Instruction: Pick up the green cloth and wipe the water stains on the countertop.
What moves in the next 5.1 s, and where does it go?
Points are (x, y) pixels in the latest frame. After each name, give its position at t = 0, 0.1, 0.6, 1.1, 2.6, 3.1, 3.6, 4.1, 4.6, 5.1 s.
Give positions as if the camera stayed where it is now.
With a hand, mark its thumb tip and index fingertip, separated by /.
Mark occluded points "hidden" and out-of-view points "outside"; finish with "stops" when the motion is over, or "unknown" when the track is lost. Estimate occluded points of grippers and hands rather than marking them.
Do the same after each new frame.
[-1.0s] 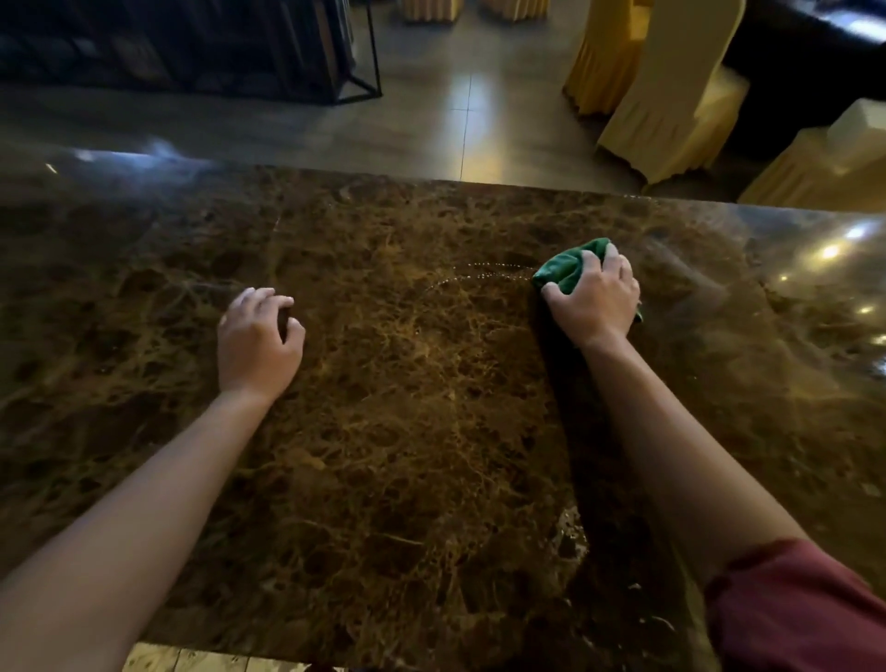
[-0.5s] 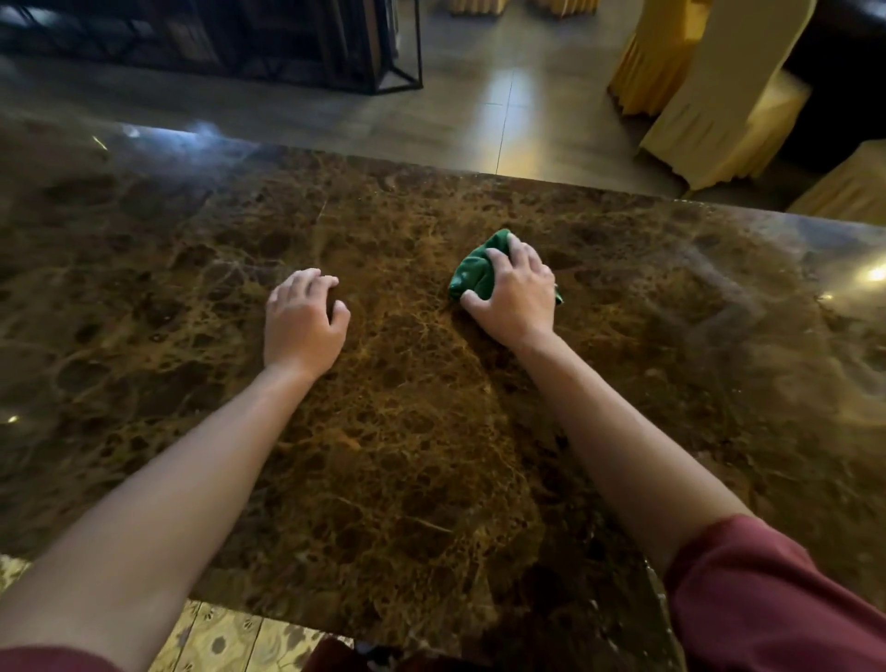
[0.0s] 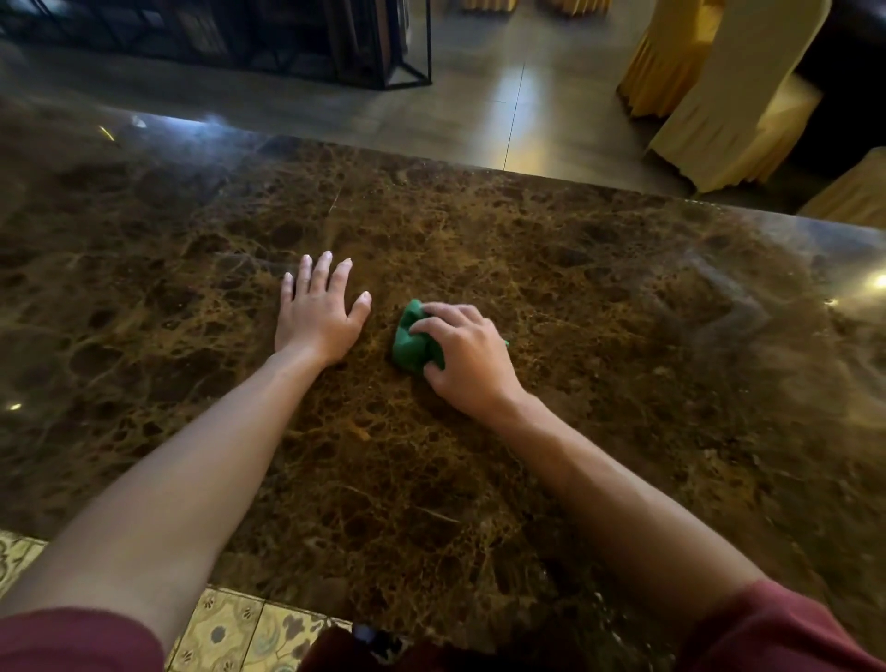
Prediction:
green cloth: (422, 341) (420, 365) (523, 403) (550, 598) outside outside outside outside outside outside
left hand: (364, 292)/(343, 261) (364, 292)/(344, 263) (444, 344)/(463, 352) (528, 516)/(563, 514) outside outside outside outside outside outside
right hand: (429, 367)/(416, 329) (423, 383)/(411, 349) (520, 395)/(517, 359) (580, 596)/(581, 529) outside outside outside outside outside outside

